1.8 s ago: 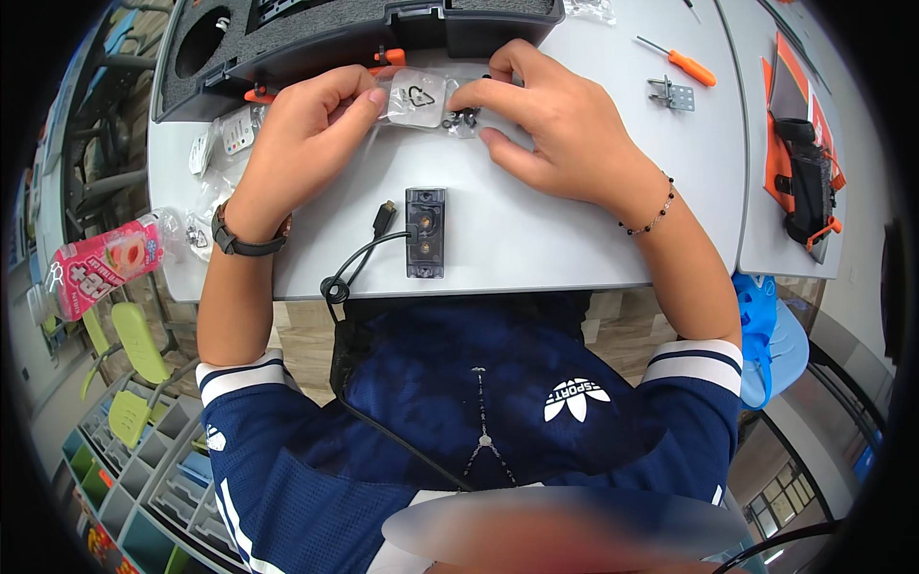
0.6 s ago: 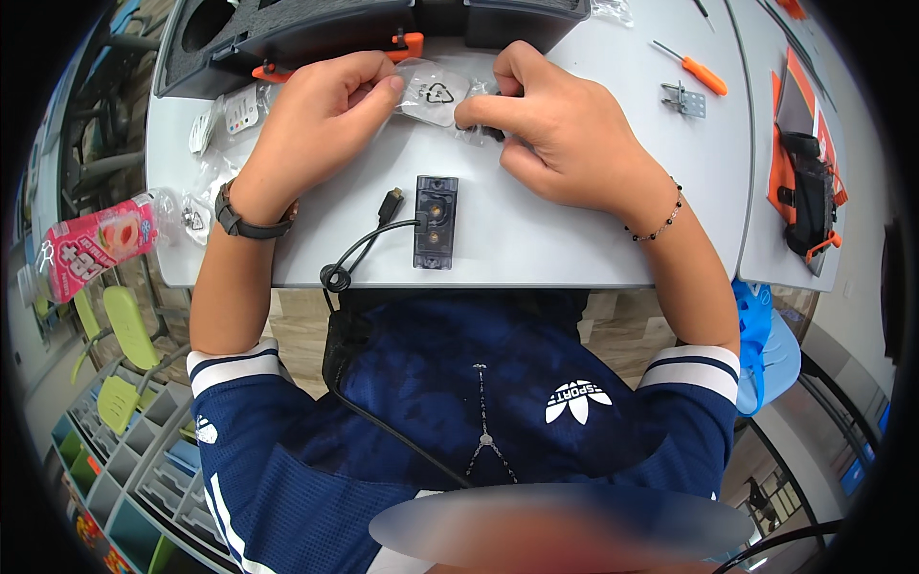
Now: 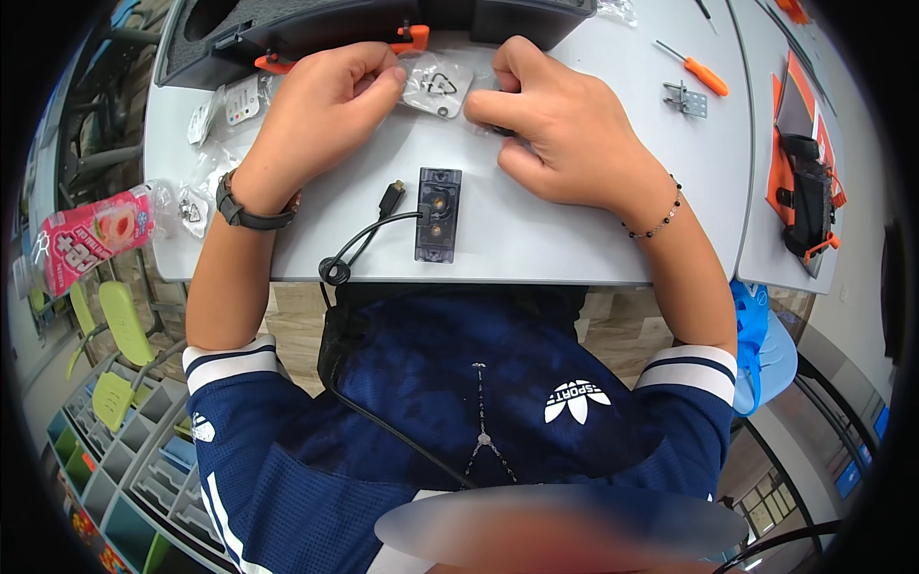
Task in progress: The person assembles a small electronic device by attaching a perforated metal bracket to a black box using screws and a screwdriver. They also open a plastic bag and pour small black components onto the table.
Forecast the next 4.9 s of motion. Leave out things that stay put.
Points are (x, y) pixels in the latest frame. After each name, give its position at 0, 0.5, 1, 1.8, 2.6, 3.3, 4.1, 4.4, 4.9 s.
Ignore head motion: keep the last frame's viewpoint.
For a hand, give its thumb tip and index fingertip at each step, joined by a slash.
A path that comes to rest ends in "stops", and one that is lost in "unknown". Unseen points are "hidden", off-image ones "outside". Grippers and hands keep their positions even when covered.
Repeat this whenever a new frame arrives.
small clear plastic bag: (435, 86) (433, 84) (417, 94) (449, 92) (438, 94) (447, 120) (444, 101) (441, 105) (431, 112)
bunch of small black spacers: (506, 110) (518, 95) stops
small black washer: hidden (517, 133) (517, 133) (517, 133) (536, 147) (553, 154) (573, 163) stops
left hand: (398, 74)/(379, 91) (384, 74)/(363, 88) (353, 81)/(331, 87) (417, 118)/(455, 105) (382, 93)/(409, 79) (443, 48)/(495, 14) (438, 121)/(480, 56) (439, 129)/(458, 75) (434, 142)/(436, 87)
right hand: (519, 137)/(481, 119) (579, 139)/(558, 113) (634, 161)/(638, 146) (566, 136)/(553, 121) (579, 184)/(547, 154) (540, 108)/(530, 73) (588, 38)/(590, 37) (583, 43)/(582, 39) (568, 55)/(571, 52)

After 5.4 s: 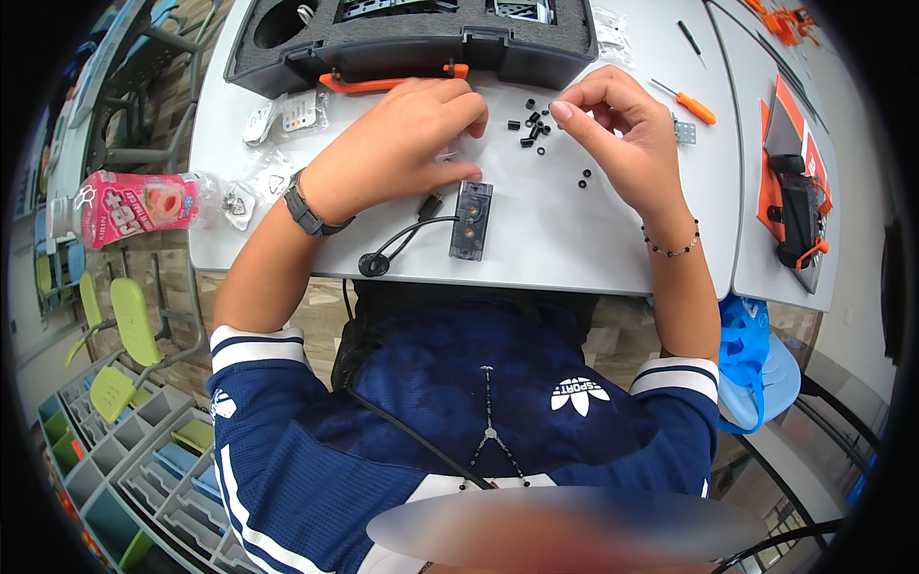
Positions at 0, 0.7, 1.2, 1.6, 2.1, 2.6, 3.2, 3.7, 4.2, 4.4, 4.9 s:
small clear plastic bag: (454, 146) (483, 126) (477, 116) (475, 119) (482, 125) (485, 111) (487, 125) (484, 113) (491, 122) (480, 103) (487, 123)
bunch of small black spacers: (534, 125) (535, 128) (535, 130) (529, 130) (510, 115) hidden hidden hidden hidden hidden hidden
black cylindrical spacer: hidden hidden hidden hidden (508, 217) (497, 263) hidden hidden hidden hidden hidden
left hand: (466, 174)/(470, 134) (500, 171)/(505, 59) (496, 148)/(497, 56) (491, 148)/(498, 58) (511, 157)/(515, 64) (501, 143)/(490, 36) (505, 160)/(503, 52) (502, 153)/(492, 51) (505, 166)/(501, 55) (491, 141)/(478, 34) (502, 163)/(500, 54)
right hand: (556, 114)/(560, 111) (532, 131)/(530, 119) (552, 143)/(547, 119) (543, 139)/(541, 125) (527, 123)/(518, 102) (516, 269)/(508, 254) (513, 121)/(531, 105) (576, 132)/(578, 119) (562, 114)/(553, 89) (540, 152)/(534, 139) (530, 113)/(525, 85)

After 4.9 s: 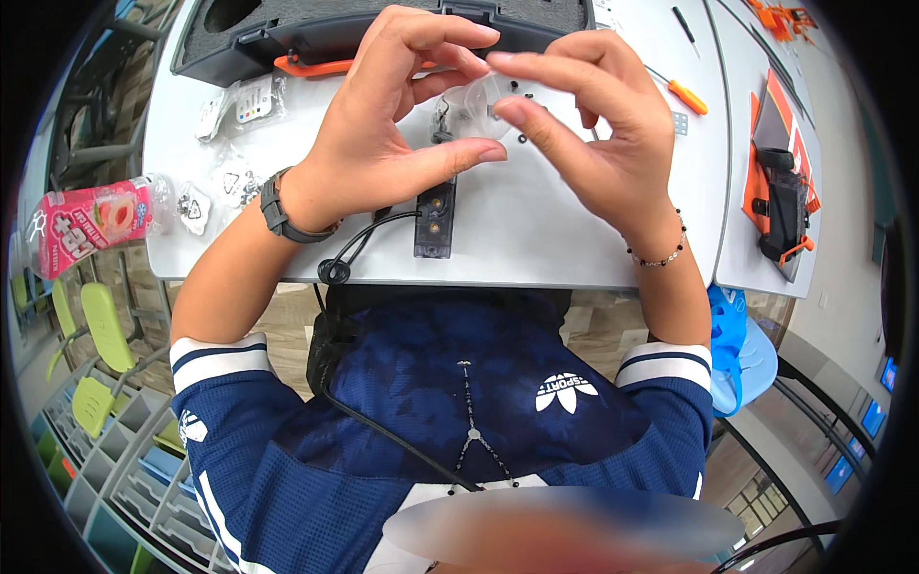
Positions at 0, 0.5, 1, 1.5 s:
small clear plastic bag: (468, 110) (459, 87) (472, 103) (461, 87)
left hand: (481, 151)/(485, 31) (467, 128)/(459, 12) (480, 143)/(479, 27) (471, 127)/(469, 18)
right hand: (516, 98)/(513, 67) (529, 113)/(521, 108) (528, 91)/(520, 61) (530, 90)/(530, 82)

